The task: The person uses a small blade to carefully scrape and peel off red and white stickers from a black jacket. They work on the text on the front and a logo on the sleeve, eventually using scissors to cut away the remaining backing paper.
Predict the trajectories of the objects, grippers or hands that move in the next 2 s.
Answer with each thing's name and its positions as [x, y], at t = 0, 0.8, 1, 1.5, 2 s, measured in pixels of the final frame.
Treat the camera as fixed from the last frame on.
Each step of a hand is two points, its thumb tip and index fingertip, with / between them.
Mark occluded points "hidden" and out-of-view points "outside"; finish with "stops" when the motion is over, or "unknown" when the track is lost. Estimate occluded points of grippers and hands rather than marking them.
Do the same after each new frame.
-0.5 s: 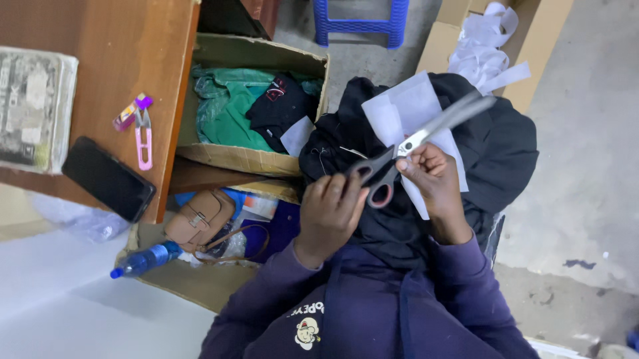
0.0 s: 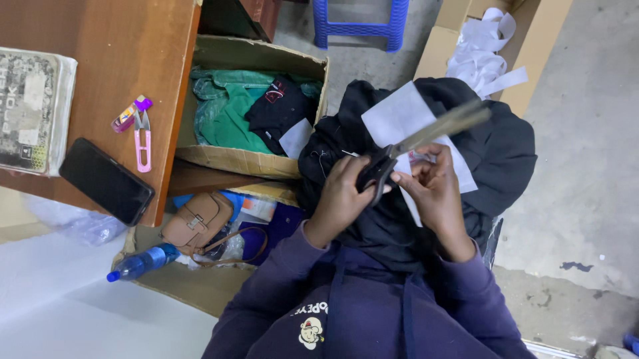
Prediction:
large black-handled scissors: [407, 146] [374, 240] [371, 230] [383, 209] [393, 203]
white backing paper: [411, 126] [459, 103] [456, 105] [452, 121] [450, 132]
left hand: [380, 193]/[373, 166] [363, 281]/[357, 270] [364, 275]/[361, 265] [379, 254]/[366, 250] [391, 241]/[376, 235]
right hand: [396, 180]/[413, 163] [467, 125]/[458, 138] [461, 124]/[454, 136] [435, 153]/[438, 158] [427, 180]/[432, 182]

